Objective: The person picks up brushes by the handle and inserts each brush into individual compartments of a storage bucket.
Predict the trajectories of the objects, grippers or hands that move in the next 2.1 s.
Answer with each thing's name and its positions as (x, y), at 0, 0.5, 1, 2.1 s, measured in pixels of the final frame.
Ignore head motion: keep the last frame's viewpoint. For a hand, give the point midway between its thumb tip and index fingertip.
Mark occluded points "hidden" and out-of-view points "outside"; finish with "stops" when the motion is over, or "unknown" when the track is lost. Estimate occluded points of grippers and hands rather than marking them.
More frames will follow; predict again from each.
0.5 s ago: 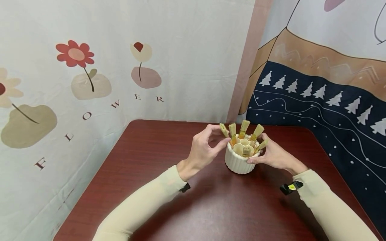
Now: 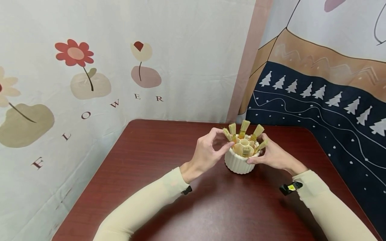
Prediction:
left hand: (225, 141) (228, 144) (230, 144) (227, 149)

